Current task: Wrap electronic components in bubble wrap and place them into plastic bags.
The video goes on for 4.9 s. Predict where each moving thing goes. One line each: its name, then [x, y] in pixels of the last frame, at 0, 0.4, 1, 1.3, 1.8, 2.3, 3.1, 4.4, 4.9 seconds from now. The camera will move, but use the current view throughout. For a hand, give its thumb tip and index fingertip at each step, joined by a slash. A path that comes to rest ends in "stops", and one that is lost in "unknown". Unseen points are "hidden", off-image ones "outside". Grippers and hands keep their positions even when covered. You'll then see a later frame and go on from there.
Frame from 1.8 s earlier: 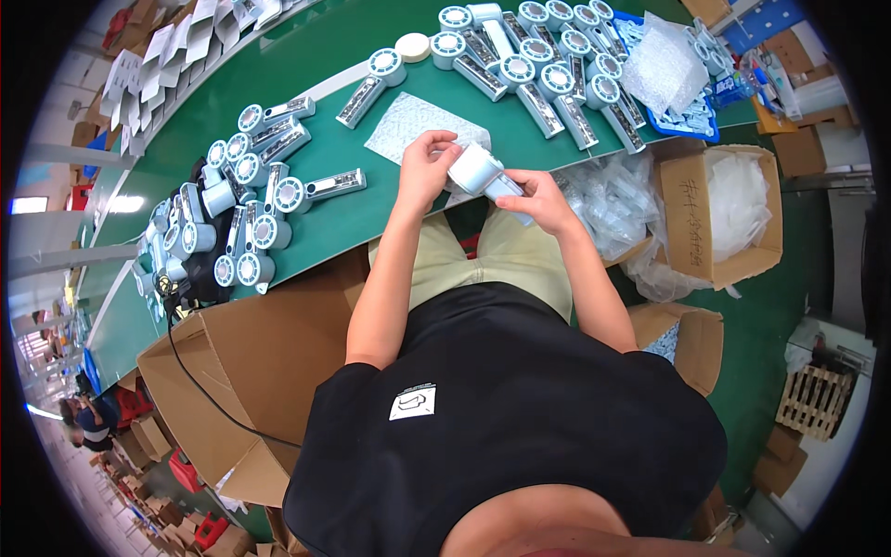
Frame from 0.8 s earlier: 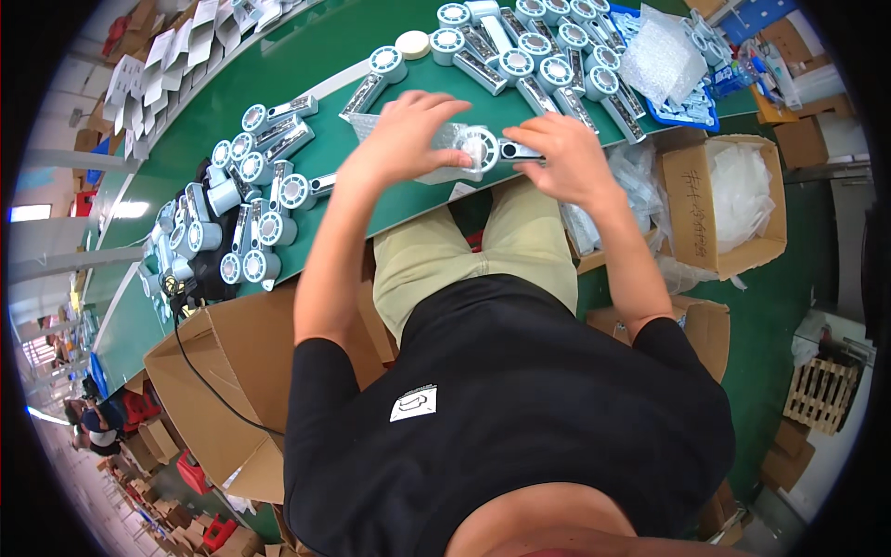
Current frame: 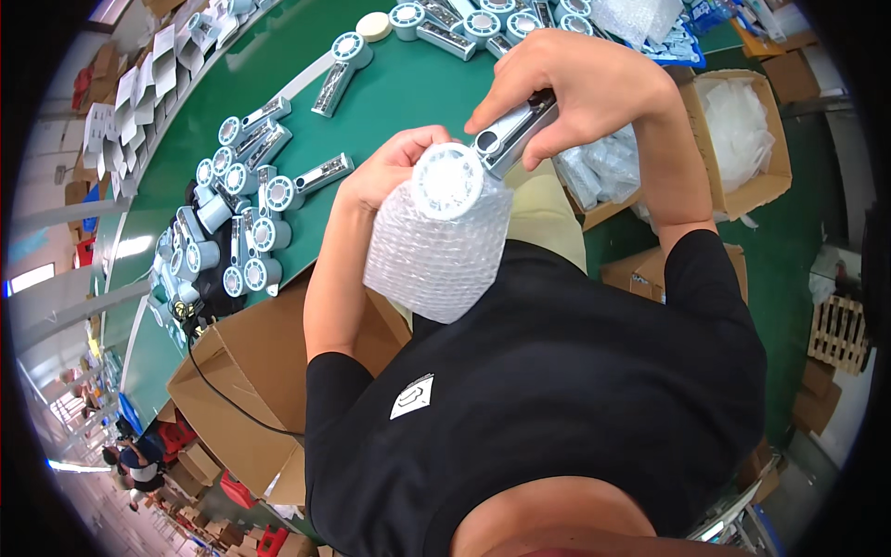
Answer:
light blue handheld fan: [487, 153] [475, 174] [458, 125] [482, 167] [607, 171] [596, 152] hidden hidden hidden
bubble wrap pouch: [437, 244] [419, 210] [462, 165] [484, 164] [611, 167] [598, 149] hidden hidden hidden
light blue handheld fan: [306, 182] [306, 182] [306, 182] [306, 182] [306, 182] [306, 182] [305, 187] [411, 126] [396, 130]
bubble wrap pouch: [638, 17] [638, 17] [638, 17] [638, 17] [638, 17] [638, 17] [638, 17] [456, 67] [458, 181]
left hand: [447, 165]/[451, 165] [457, 160]/[452, 151] [486, 207]/[448, 177] [499, 224]/[464, 192] [459, 212]/[450, 195] [452, 191]/[453, 183] [298, 194]/[293, 171] [415, 133]/[404, 93] [399, 225]/[405, 186]
right hand: [542, 165]/[482, 131] [536, 172]/[495, 143] [502, 153]/[509, 160] [521, 143]/[529, 168] [630, 156]/[628, 168] [619, 117]/[611, 115] [459, 199]/[466, 212] [483, 93]/[473, 65] [496, 118]/[443, 124]

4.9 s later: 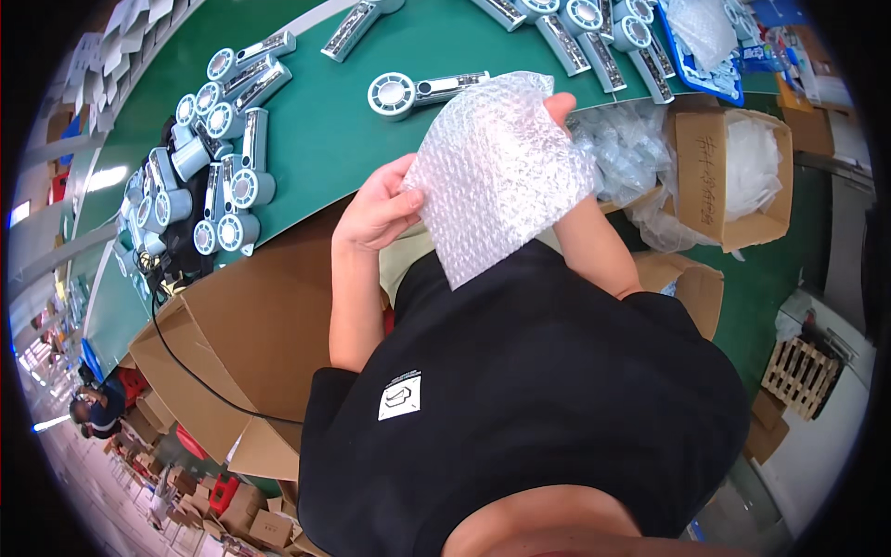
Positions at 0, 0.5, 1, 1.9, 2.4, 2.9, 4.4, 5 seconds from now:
light blue handheld fan: [425, 92] [425, 92] [425, 92] [466, 68] [434, 122] [454, 111] [434, 132] [497, 173]
bubble wrap pouch: [498, 174] [381, 199] [334, 183] [331, 134] [344, 90] [327, 123] [404, 192] [473, 232]
left hand: [406, 198]/[418, 154] [295, 191]/[293, 178] [380, 174]/[376, 155] [375, 106]/[376, 97] [390, 107]/[394, 88] [372, 106]/[370, 99] [410, 146]/[423, 104] [456, 207]/[486, 149]
right hand: [551, 110]/[485, 99] [447, 181]/[440, 169] [376, 200]/[372, 187] [471, 107]/[473, 74] [456, 139]/[450, 110] [466, 144]/[458, 112] [493, 110]/[465, 82] [534, 153]/[502, 92]

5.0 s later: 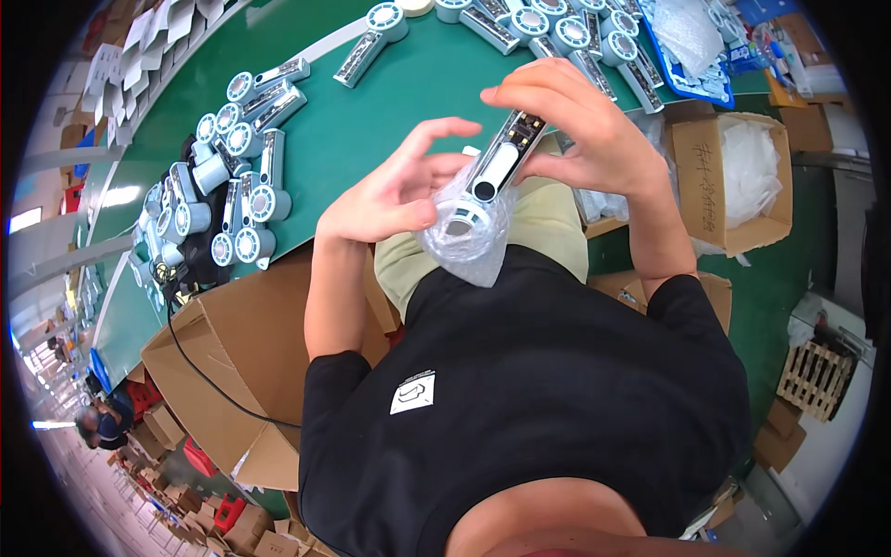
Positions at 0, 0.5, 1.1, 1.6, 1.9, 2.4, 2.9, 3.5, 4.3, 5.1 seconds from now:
light blue handheld fan: [490, 178] [468, 125] [488, 142] [641, 191] [636, 178] hidden hidden hidden hidden hidden
bubble wrap pouch: [468, 226] [472, 172] [486, 146] [644, 200] [637, 178] hidden hidden hidden hidden hidden
light blue handheld fan: [370, 40] [370, 40] [370, 40] [370, 40] [370, 40] [370, 40] [370, 38] [391, 63] [446, 29] [446, 29]
bubble wrap pouch: [686, 32] [686, 32] [686, 32] [686, 32] [686, 32] [686, 32] [686, 32] [686, 32] [707, 29] [459, 98]
left hand: [456, 211]/[480, 159] [459, 217]/[454, 193] [488, 186]/[460, 156] [375, 176]/[371, 160] [339, 178]/[339, 166] [363, 184]/[363, 172] [358, 69]/[347, 54] [405, 92]/[373, 69] [329, 163]/[312, 144] [408, 160]/[417, 122]
right hand: [526, 162]/[490, 106] [515, 155]/[513, 93] [521, 125]/[514, 146] [669, 192]/[660, 192] [669, 162]/[665, 168] [644, 152]/[639, 149] [591, 152]/[584, 153] [619, 76]/[610, 83] [690, 44]/[701, 35] [515, 130]/[488, 107]

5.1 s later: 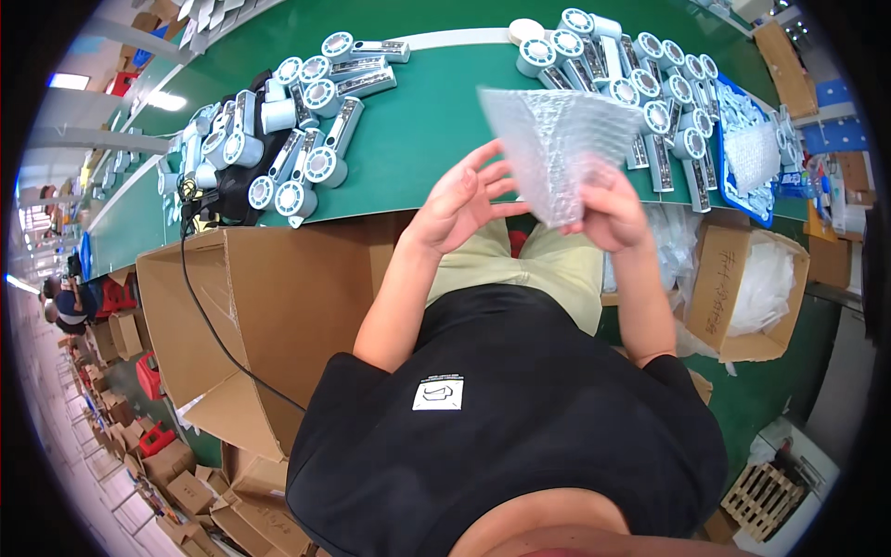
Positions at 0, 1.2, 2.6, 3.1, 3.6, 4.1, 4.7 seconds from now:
light blue handheld fan: [333, 145] [541, 123] [543, 151] [530, 151] [530, 136] [510, 126] [531, 147]
bubble wrap pouch: [560, 146] [413, 112] [499, 93] [505, 88] [510, 93] [502, 91] [522, 154]
left hand: [485, 180]/[502, 148] [476, 151]/[470, 143] [516, 145]/[513, 136] [466, 121]/[509, 120] [504, 142]/[531, 139] [479, 141]/[503, 147] [510, 173]/[512, 193]
right hand: [587, 190]/[570, 159] [518, 145]/[521, 122] [542, 177]/[553, 149] [522, 178]/[538, 141] [531, 166]/[540, 138] [515, 177]/[518, 144] [552, 144]/[549, 129]

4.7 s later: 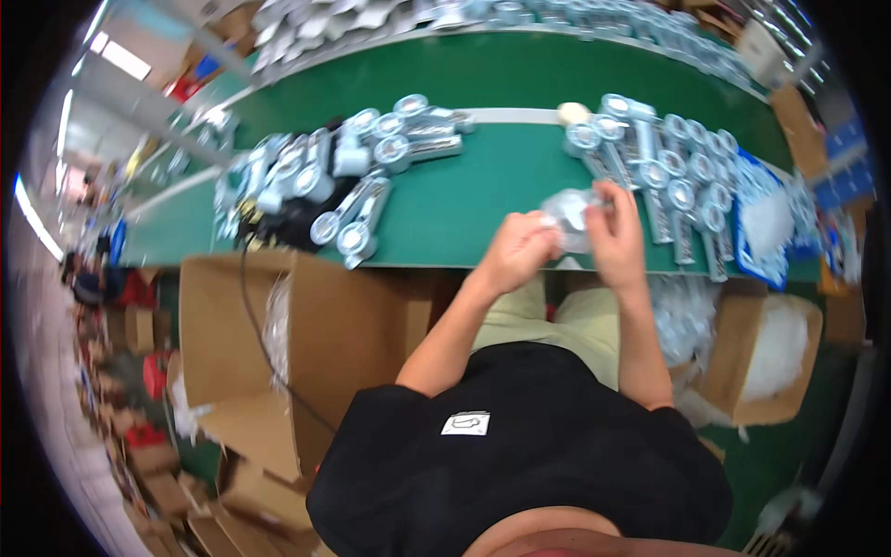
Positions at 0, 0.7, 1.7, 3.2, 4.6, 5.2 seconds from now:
light blue handheld fan: [572, 217] [723, 333] [664, 303] hidden hidden hidden
bubble wrap pouch: [571, 220] [727, 331] [664, 303] hidden hidden hidden
light blue handheld fan: [432, 113] [432, 113] [432, 113] [432, 113] [478, 123] [528, 215]
left hand: [552, 240]/[552, 258] [468, 255]/[469, 267] [547, 230]/[531, 248] [496, 261]/[489, 278] [385, 201]/[385, 196] [489, 249]/[493, 218]
right hand: [586, 217]/[584, 204] [754, 325]/[748, 314] [666, 334]/[670, 319] [626, 234]/[631, 221] [494, 155]/[496, 150] [754, 234]/[763, 225]

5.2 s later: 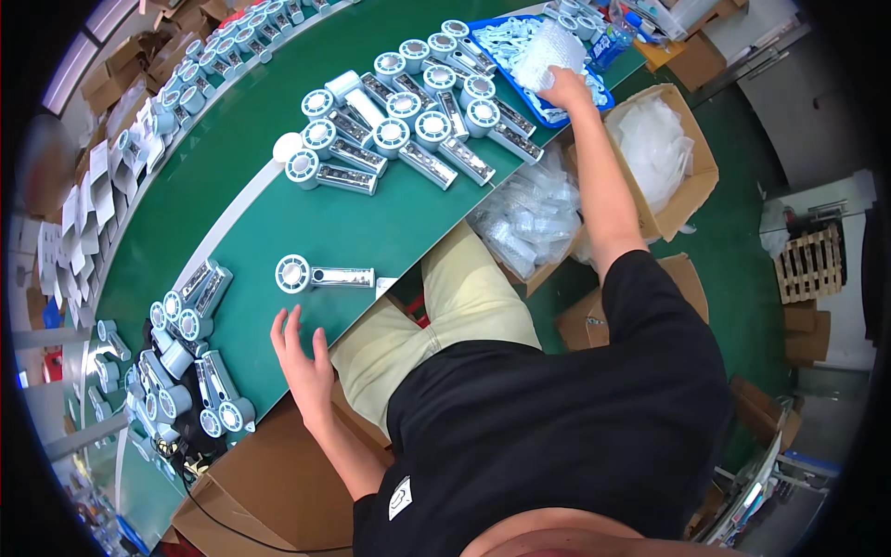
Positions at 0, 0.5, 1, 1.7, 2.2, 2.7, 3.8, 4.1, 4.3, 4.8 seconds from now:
light blue handheld fan: [322, 276] [322, 276] [322, 276] [321, 262] [345, 291] [345, 287] [342, 299] [344, 305] [367, 317] [385, 362]
bubble wrap pouch: [548, 56] [437, 241] [368, 335] [246, 336] [280, 319] [266, 326] [280, 377] [323, 385] [349, 396] [362, 399]
left hand: [315, 334]/[295, 309] [323, 344]/[311, 306] [350, 404]/[336, 363] [302, 334]/[294, 339] [319, 312]/[319, 300] [318, 304]/[314, 304] [306, 311]/[281, 293] [324, 327]/[328, 298] [315, 327]/[336, 317] [348, 338]/[349, 335]
right hand: [550, 85]/[554, 69] [474, 224]/[447, 204] [412, 267]/[393, 260] [348, 267]/[339, 244] [371, 299]/[358, 277] [374, 293]/[352, 277] [373, 293]/[340, 282] [372, 290]/[335, 287] [390, 294]/[350, 297] [396, 315]/[361, 329]

